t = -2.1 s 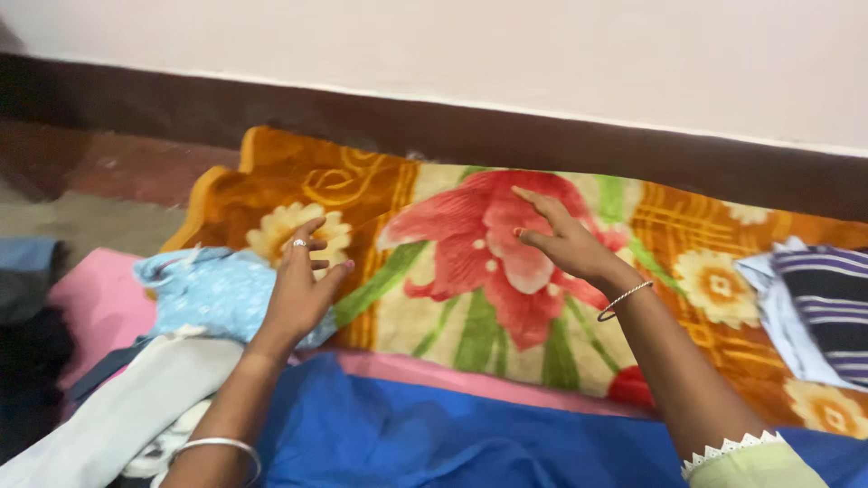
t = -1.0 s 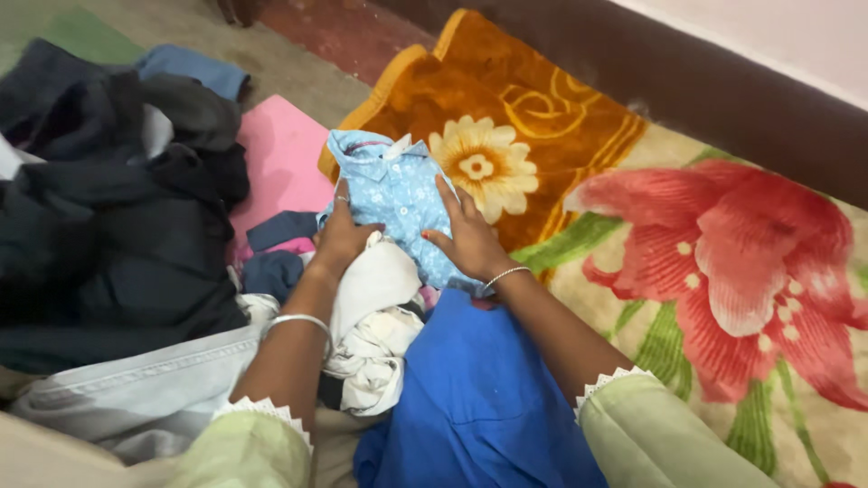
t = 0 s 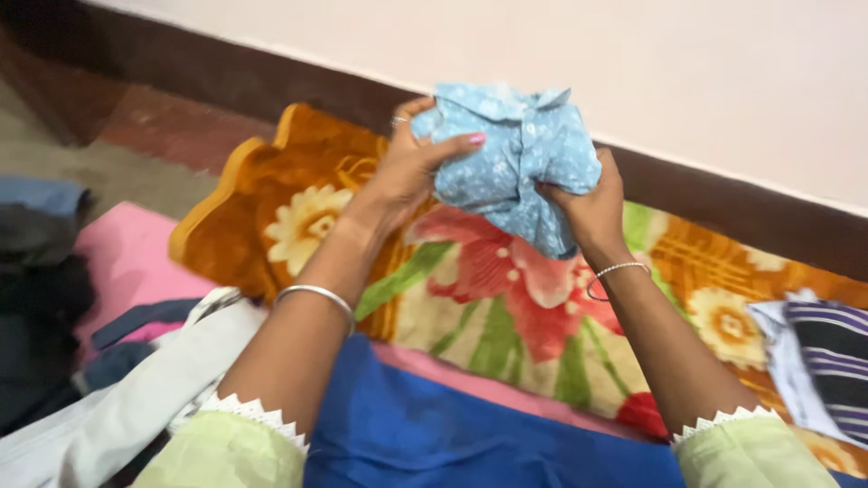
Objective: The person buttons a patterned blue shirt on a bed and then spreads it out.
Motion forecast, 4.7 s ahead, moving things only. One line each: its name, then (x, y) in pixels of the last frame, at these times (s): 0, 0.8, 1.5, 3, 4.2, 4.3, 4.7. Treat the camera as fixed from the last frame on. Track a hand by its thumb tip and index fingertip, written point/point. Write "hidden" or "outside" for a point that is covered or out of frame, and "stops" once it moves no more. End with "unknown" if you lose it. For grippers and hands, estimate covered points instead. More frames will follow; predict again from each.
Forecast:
light blue floral shirt: (513, 160) (640, 256) (747, 145) (745, 138) (648, 240) (621, 256) (558, 287)
left hand: (472, 142)/(442, 104) (694, 177)/(693, 174) (647, 11)/(644, 10) outside (575, 72)/(557, 100) (564, 125)/(553, 133) (506, 175)/(497, 156)
right hand: (536, 186)/(571, 164) (668, 275)/(652, 246) (814, 94)/(824, 84) outside (847, 138)/(813, 153) (780, 173)/(768, 190) (666, 208)/(686, 195)

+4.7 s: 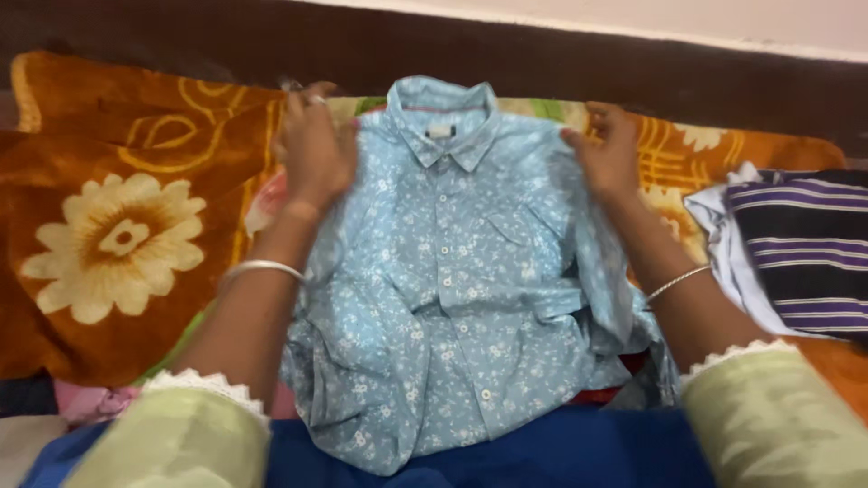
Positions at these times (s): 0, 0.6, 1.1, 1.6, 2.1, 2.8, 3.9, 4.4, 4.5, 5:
light blue floral shirt: (450, 278) (445, 314) (446, 321) (444, 312) stops
left hand: (349, 127)/(328, 99) (430, 281)/(413, 241) (412, 250)/(409, 255) (430, 227)/(425, 222) (438, 222)/(430, 225) (433, 224)/(426, 228) (430, 229)/(427, 237) stops
right hand: (567, 132)/(589, 109) (457, 270)/(478, 233) (459, 255)/(464, 248) (446, 241)/(438, 219) (451, 223)/(446, 216) (441, 227)/(439, 230) (442, 230)/(437, 230) (440, 245)/(431, 223) (439, 246)/(431, 221) (441, 253)/(431, 225)

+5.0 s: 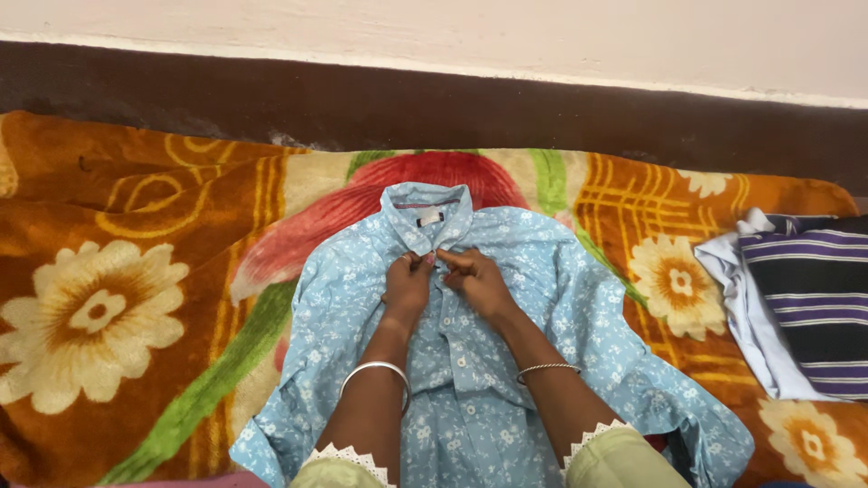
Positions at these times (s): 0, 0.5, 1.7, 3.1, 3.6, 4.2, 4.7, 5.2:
left hand: (432, 255)/(431, 265) (432, 256)/(430, 263) (432, 255)/(430, 260) (436, 264)/(437, 259) (437, 262)/(435, 257) (435, 264)/(438, 262) (430, 267)/(438, 239) (436, 282)/(433, 276)
right hand: (449, 284)/(437, 252) (453, 277)/(439, 255) (451, 279)/(447, 254) (444, 264)/(450, 263) (451, 262)/(446, 258) (447, 264)/(444, 261) (455, 263)/(447, 250) (449, 273)/(449, 269)

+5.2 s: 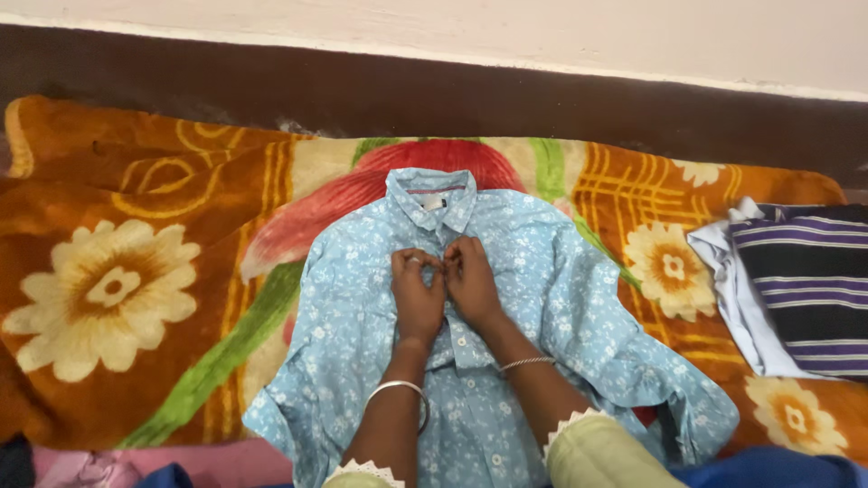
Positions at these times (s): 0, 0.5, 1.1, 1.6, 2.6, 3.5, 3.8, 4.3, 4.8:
left hand: (438, 268)/(436, 262) (439, 276)/(434, 261) (445, 276)/(433, 261) (441, 274)/(435, 266) (444, 271)/(439, 271) (450, 317)/(433, 310) (442, 323)/(434, 317) (446, 337)/(434, 332) (441, 336)/(434, 330)
right hand: (451, 260)/(451, 255) (448, 275)/(450, 263) (453, 277)/(453, 264) (447, 274)/(455, 269) (449, 270)/(455, 271) (465, 310)/(458, 276) (459, 330)/(451, 315) (449, 344)/(454, 335) (452, 338)/(460, 334)

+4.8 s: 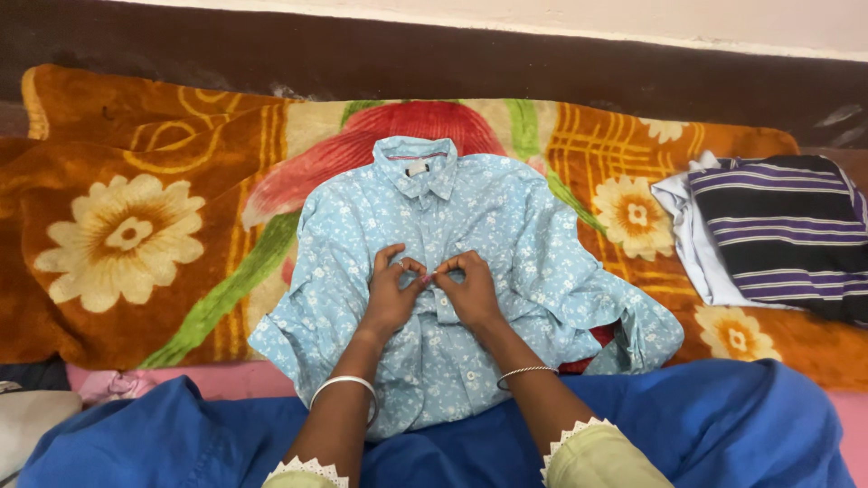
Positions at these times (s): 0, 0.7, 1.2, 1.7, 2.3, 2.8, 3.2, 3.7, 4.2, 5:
light blue floral shirt: (437, 287) (433, 290) (437, 288) (437, 286) (438, 282) (440, 259) stops
left hand: (427, 279)/(420, 274) (425, 280)/(419, 277) (425, 277)/(420, 277) (424, 269)/(422, 260) (359, 218)/(318, 172) (298, 161)/(291, 157) (411, 211)/(399, 192) (411, 216)/(408, 199) (426, 223)/(414, 217) (424, 215)/(416, 217)
right hand: (436, 279)/(443, 276) (437, 281)/(433, 274) (433, 285)/(430, 272) (443, 278)/(437, 259) (506, 219)/(511, 192) (588, 148)/(606, 132) (441, 214)/(441, 202) (448, 204)/(435, 196) (432, 224)/(425, 210) (426, 219)/(430, 216)

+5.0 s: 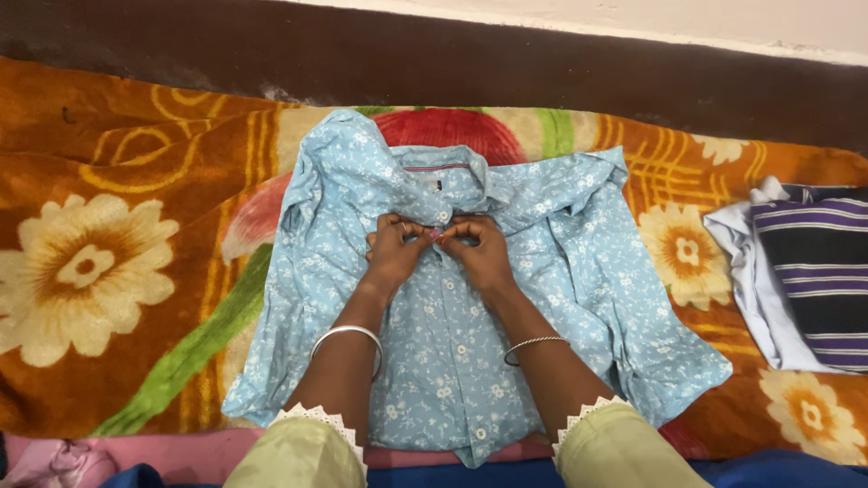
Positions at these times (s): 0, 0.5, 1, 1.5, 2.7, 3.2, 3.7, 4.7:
light blue floral shirt: (450, 291) (452, 291) (451, 287) (451, 282) (451, 290) (449, 296) (451, 295) (456, 266)
left hand: (438, 238)/(428, 238) (434, 238)/(426, 238) (441, 242)/(432, 235) (439, 294)/(431, 282) (444, 297)/(438, 296) (431, 308)/(437, 291) (336, 281)/(333, 271) (450, 259)/(435, 254)
right hand: (441, 244)/(446, 240) (438, 241)/(442, 236) (446, 257)/(443, 224) (449, 298)/(451, 284) (452, 304)/(452, 300) (471, 309)/(465, 285) (561, 274)/(567, 264) (462, 265)/(456, 264)

